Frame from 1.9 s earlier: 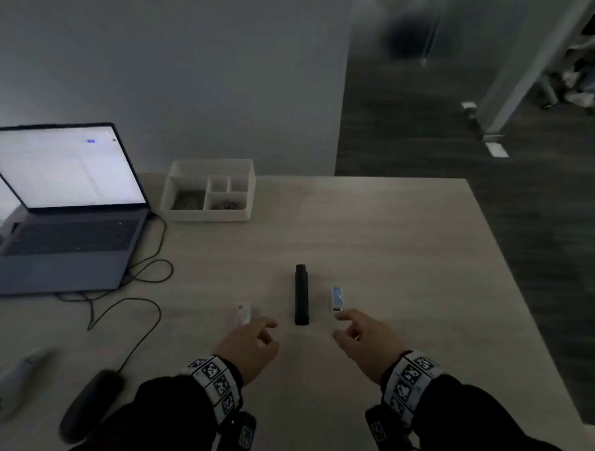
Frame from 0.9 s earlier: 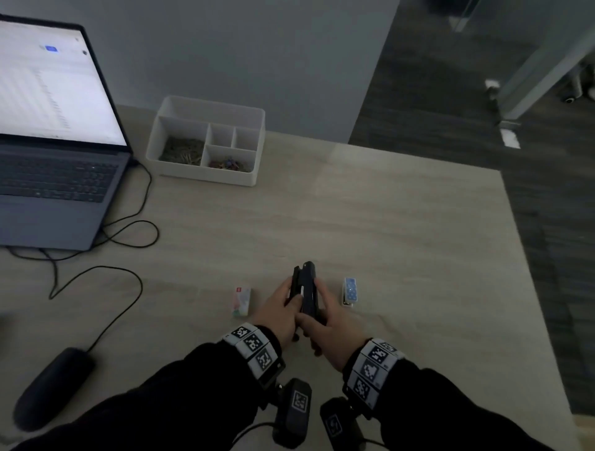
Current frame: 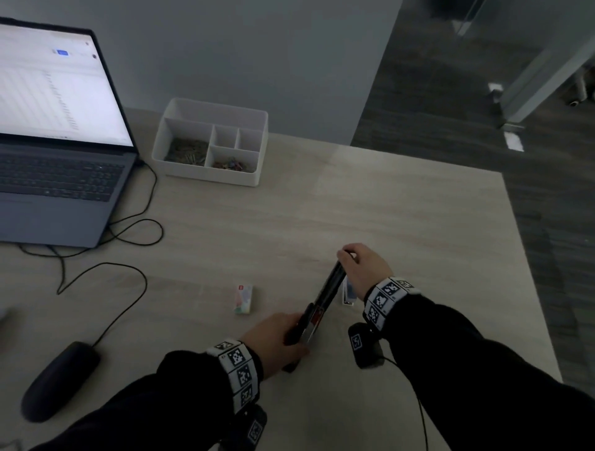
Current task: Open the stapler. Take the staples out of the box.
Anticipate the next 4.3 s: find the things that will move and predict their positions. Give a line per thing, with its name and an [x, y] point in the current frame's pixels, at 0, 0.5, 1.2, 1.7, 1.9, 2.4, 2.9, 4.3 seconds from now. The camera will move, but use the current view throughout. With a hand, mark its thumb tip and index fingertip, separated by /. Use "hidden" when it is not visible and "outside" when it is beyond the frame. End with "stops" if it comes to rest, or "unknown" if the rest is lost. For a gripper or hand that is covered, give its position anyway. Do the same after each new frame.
small blue and white stapler: [348, 294] [348, 294] [344, 323] [343, 345] [342, 344] [340, 344] [334, 369] [334, 369]
small cardboard staple box: [244, 299] [244, 299] [244, 299] [244, 299] [244, 299] [245, 298] [309, 316] [307, 346]
left hand: [310, 344]/[311, 319] [308, 352]/[313, 294] [345, 334]/[358, 319] [328, 364]/[332, 341] [292, 333]/[296, 329] [260, 307]/[239, 293] [319, 330]/[318, 309] [310, 346]/[316, 316]
right hand: [339, 249]/[342, 249] [339, 266]/[341, 256] [341, 335]/[346, 323] [360, 314]/[349, 329] [351, 311]/[345, 321] [353, 316]/[353, 304] [318, 315]/[317, 302] [333, 325]/[337, 325]

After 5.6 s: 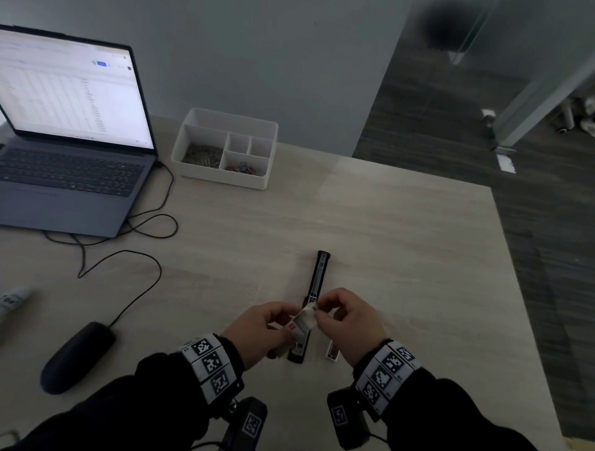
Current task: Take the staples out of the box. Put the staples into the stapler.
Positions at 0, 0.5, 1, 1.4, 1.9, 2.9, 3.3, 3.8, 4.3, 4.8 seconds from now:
small cardboard staple box: [300, 324] [275, 312] [276, 310] [277, 308] stops
strip of staples: [315, 308] [324, 317] [313, 304] [314, 310] [308, 314] [305, 312] [305, 314] [297, 316] [289, 318] [297, 318]
left hand: [300, 329]/[303, 313] [273, 315]/[270, 310] [302, 301]/[308, 298] [313, 311]/[321, 309] [309, 312]/[317, 315] [301, 314]/[308, 310] [282, 313]/[283, 309] [280, 317]/[278, 313] [290, 327]/[286, 317] [275, 326]/[282, 317]
right hand: [317, 313]/[318, 307] [325, 320]/[325, 318] [317, 310]/[319, 305] [314, 314]/[309, 304] [307, 325]/[306, 311] [310, 312]/[311, 312] [308, 309]/[309, 314] [304, 316]/[306, 320] [292, 316]/[296, 319] [313, 317]/[310, 319]

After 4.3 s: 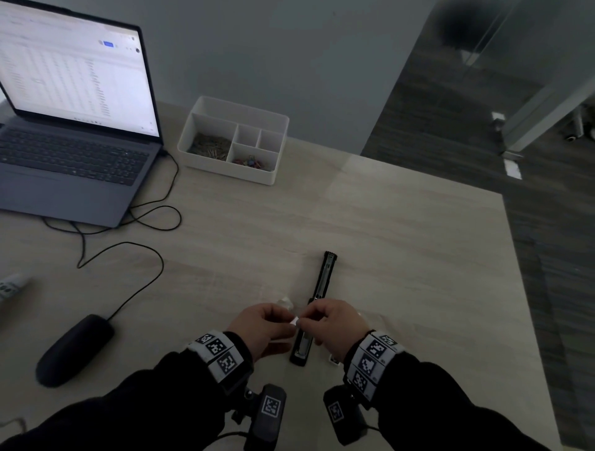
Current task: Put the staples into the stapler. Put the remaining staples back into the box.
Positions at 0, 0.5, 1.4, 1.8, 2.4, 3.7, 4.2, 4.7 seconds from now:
small blue and white stapler: [334, 360] [334, 360] [334, 360] [334, 360] [349, 338] [349, 337] [352, 342] [354, 345]
strip of staples: [295, 321] [303, 321] [318, 322] [348, 335] hidden hidden hidden hidden
left hand: [295, 330]/[291, 320] [279, 328]/[287, 319] [314, 323]/[320, 321] [347, 330]/[356, 340] [325, 372]/[337, 360] [323, 376]/[339, 358] [318, 384]/[341, 368] [322, 382]/[341, 366]
right hand: [298, 319]/[301, 322] [319, 321]/[315, 323] [325, 327]/[323, 325] [350, 338]/[354, 338] [345, 333]/[350, 339] [345, 337]/[344, 341] [345, 348]/[341, 346] [354, 316]/[351, 315]

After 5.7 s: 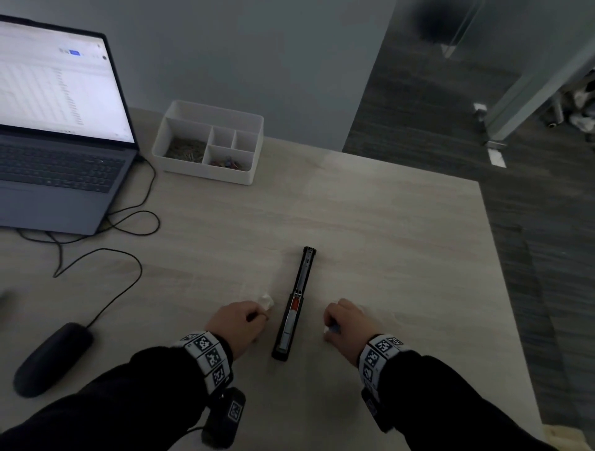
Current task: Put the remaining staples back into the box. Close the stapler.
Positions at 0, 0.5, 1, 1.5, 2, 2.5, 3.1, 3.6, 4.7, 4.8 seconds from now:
black stapler: [295, 303] [295, 303] [293, 301] [288, 320] [286, 323] [296, 319] [298, 314] stops
small cardboard staple box: [260, 306] [249, 303] [249, 303] [249, 303] [249, 303] [249, 303] [247, 312] [261, 309] [285, 321] [285, 320]
left hand: [265, 316]/[266, 322] [295, 334]/[284, 319] [289, 333]/[282, 320] [285, 332]/[280, 320] [286, 336]/[281, 330] [299, 340]/[295, 320] [257, 320]/[247, 308] [266, 320]/[266, 302] [300, 325]/[307, 296] [300, 324]/[307, 297]
right hand: [325, 334]/[330, 324] [315, 289]/[320, 297] [292, 271]/[305, 277] [288, 316]/[285, 293] [291, 345]/[281, 312] [331, 327]/[335, 312] [330, 335]/[326, 319] [324, 324]/[320, 312] [304, 313]/[307, 317] [302, 313]/[303, 316]

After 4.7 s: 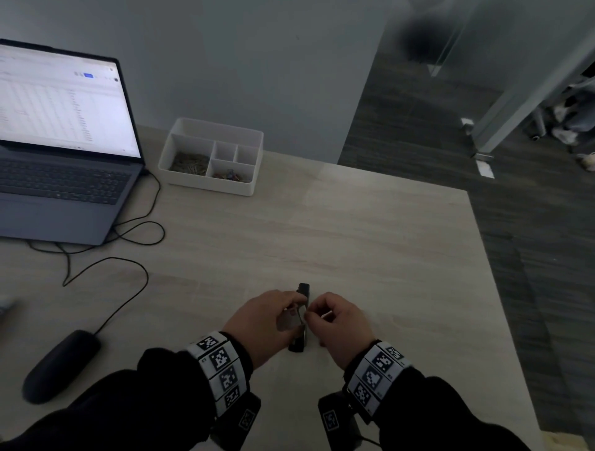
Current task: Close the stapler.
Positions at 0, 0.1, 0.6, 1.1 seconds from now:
small cardboard staple box: [290, 317] [290, 316] [249, 307] [262, 306]
left hand: [302, 325]/[308, 297] [303, 324]/[309, 298] [263, 313]/[254, 307] [269, 313]/[261, 301]
right hand: [307, 314]/[309, 317] [305, 314]/[305, 316] [333, 324]/[333, 312] [330, 339]/[330, 320]

